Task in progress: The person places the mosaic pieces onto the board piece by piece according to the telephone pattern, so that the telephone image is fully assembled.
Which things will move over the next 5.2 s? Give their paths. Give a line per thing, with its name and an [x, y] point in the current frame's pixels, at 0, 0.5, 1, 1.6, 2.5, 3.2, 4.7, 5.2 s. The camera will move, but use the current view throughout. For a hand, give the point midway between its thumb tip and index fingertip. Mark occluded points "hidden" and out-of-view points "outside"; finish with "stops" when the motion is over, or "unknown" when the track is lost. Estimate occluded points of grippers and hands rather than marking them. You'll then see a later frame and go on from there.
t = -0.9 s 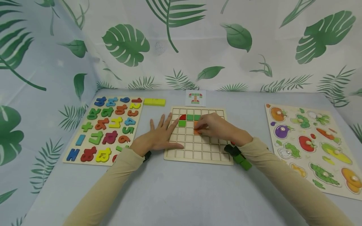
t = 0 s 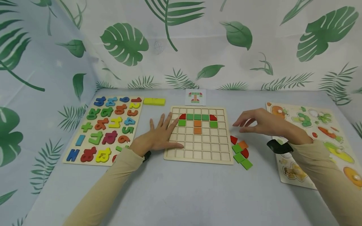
orange square tile: [243, 145] [242, 145] [244, 145] [242, 138] [202, 132] [198, 138] stops
right hand: [242, 131] [247, 146] [247, 147] [246, 139] [208, 132] [203, 136] [205, 139] [231, 136]

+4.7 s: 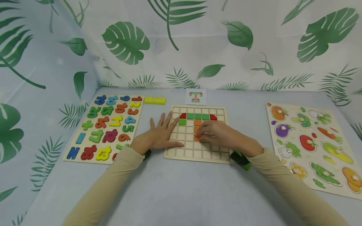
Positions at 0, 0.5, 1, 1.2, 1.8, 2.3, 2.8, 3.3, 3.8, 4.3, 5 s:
red quarter-circle tile: [233, 140] [233, 140] [233, 140] [234, 138] [237, 136] [240, 136] [224, 133] [191, 136] stops
right hand: [205, 139] [231, 136] [236, 139] [235, 140] [240, 137] [244, 139] [227, 136] [198, 135] [195, 135] stops

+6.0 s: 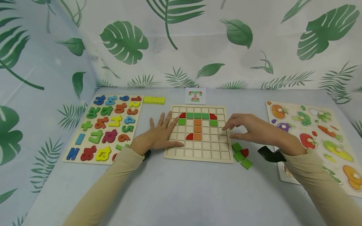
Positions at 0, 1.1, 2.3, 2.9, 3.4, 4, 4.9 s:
red quarter-circle tile: [245, 153] [245, 151] [247, 138] [219, 132] [208, 136] [206, 137] [205, 138]
right hand: [232, 136] [248, 153] [250, 139] [224, 134] [213, 135] [210, 136] [211, 138]

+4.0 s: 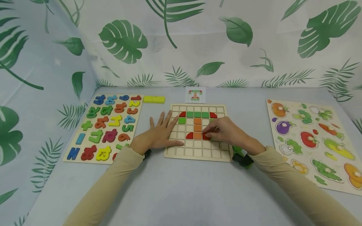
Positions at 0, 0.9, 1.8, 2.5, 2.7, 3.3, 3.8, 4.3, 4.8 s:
green square tile: [237, 149] [237, 149] [237, 149] [236, 146] [238, 145] [240, 145] [242, 144] [234, 136] [217, 135]
right hand: [211, 135] [211, 137] [236, 140] [241, 148] [242, 147] [243, 147] [245, 146] [239, 137] [223, 135]

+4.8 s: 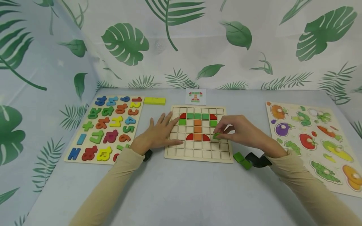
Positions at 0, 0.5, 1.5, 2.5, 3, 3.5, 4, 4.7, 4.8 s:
green square tile: [217, 136] [209, 135] [192, 144] [189, 144] stops
right hand: [223, 137] [215, 135] [199, 142] [194, 143] [193, 144] [197, 145] [216, 132] [241, 156] [242, 158]

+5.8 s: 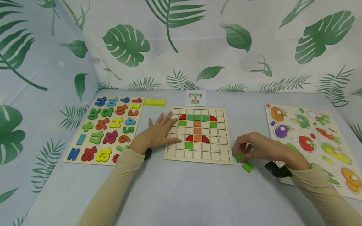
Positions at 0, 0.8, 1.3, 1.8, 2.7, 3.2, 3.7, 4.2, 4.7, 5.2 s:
green square tile: [240, 158] [213, 141] [200, 140] [198, 144] stops
right hand: [243, 159] [219, 143] [206, 140] [204, 143] [202, 145] [202, 145] [203, 146] [213, 147] [242, 160] [250, 168]

